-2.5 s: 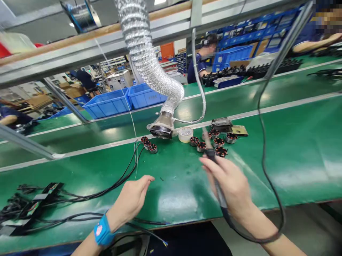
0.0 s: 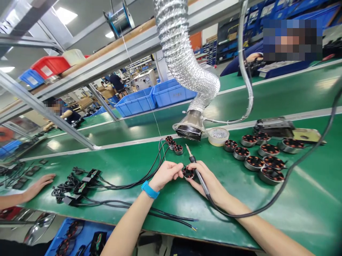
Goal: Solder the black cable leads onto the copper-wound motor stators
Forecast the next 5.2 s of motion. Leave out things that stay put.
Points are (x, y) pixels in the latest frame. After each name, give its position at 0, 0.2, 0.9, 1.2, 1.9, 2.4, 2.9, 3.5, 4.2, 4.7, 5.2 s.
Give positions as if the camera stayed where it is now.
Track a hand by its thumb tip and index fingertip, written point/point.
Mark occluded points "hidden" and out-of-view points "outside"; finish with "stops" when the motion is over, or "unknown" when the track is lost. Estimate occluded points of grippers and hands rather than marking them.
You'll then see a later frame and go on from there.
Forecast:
black cable with stripped leads: (126, 207) (126, 207) (126, 207) (126, 207) (133, 210) (128, 196) (128, 196) (126, 190) (141, 193) (130, 190) (127, 188)
thin silver solder wire: (150, 107) (143, 109) (146, 109) (150, 111) (151, 113) (155, 111) (148, 111) (152, 104) (154, 113) (149, 113) (150, 110)
left hand: (186, 165)/(184, 177) (186, 163)/(180, 171) (184, 160)/(181, 169) (181, 157)/(182, 166) (194, 224)/(188, 217) (185, 192)/(180, 184) (181, 175)/(178, 174) (182, 166)/(184, 170) (180, 166)/(179, 173) (178, 162)/(179, 167) (184, 169)/(185, 173)
right hand: (190, 177)/(188, 170) (189, 178)/(188, 169) (189, 176)/(188, 170) (188, 176)/(187, 169) (184, 171)/(187, 162) (187, 172)/(189, 163) (189, 173)/(190, 165) (188, 167)/(187, 162) (183, 167)/(184, 166) (183, 167)/(184, 169) (183, 166)/(182, 163)

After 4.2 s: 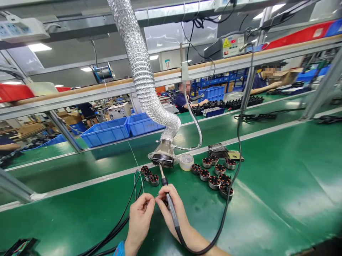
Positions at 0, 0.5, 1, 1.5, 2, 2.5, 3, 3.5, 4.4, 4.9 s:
soldering iron with grey handle: (170, 203) (169, 207) (169, 202) (169, 204) (182, 194) (179, 197) (181, 196) (179, 196) (164, 199) (181, 194)
black cable with stripped leads: (110, 250) (91, 251) (88, 248) (89, 248) (92, 251) (93, 249) (95, 249) (95, 248) (93, 252) outside
left hand: (156, 198)/(155, 206) (154, 193)/(154, 199) (159, 201)/(161, 205) (156, 197)/(156, 204) (152, 194)/(154, 196) (153, 193)/(154, 196) (153, 192)/(154, 196) (153, 192)/(154, 196) (154, 196)/(154, 200) (154, 199)/(154, 202)
right hand: (159, 198)/(159, 196) (158, 198)/(159, 200) (158, 197)/(157, 193) (159, 197)/(157, 194) (171, 189)/(166, 187) (167, 192)/(163, 194) (171, 191)/(166, 191) (167, 191)/(163, 189) (158, 194)/(152, 186) (171, 189)/(167, 193)

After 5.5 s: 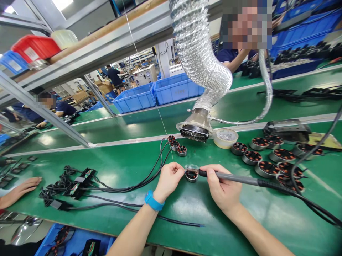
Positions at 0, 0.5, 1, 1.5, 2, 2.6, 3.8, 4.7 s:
soldering iron with grey handle: (223, 176) (225, 176) (199, 177) (199, 179) (201, 178) (211, 174) (229, 180) (215, 179)
right hand: (208, 168)/(202, 170) (211, 167)/(203, 169) (191, 169)/(185, 157) (194, 175)/(186, 162) (196, 178)/(190, 163) (200, 167)/(198, 157) (214, 170)/(206, 175) (203, 167)/(197, 164)

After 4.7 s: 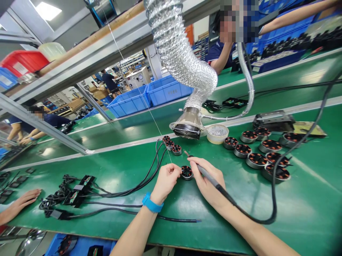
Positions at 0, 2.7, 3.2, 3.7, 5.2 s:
soldering iron with grey handle: (206, 174) hidden hidden (197, 172) (198, 173)
copper-wound motor stator: (186, 173) hidden hidden hidden (192, 176)
black cable with stripped leads: (128, 206) hidden hidden hidden (143, 210)

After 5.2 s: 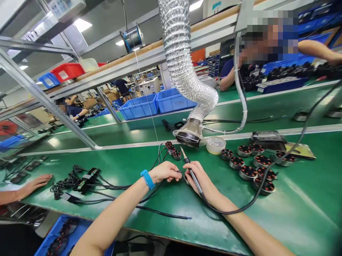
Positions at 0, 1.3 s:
black cable with stripped leads: (142, 201) (108, 198)
left hand: (183, 177)/(179, 178) (181, 170)/(180, 175)

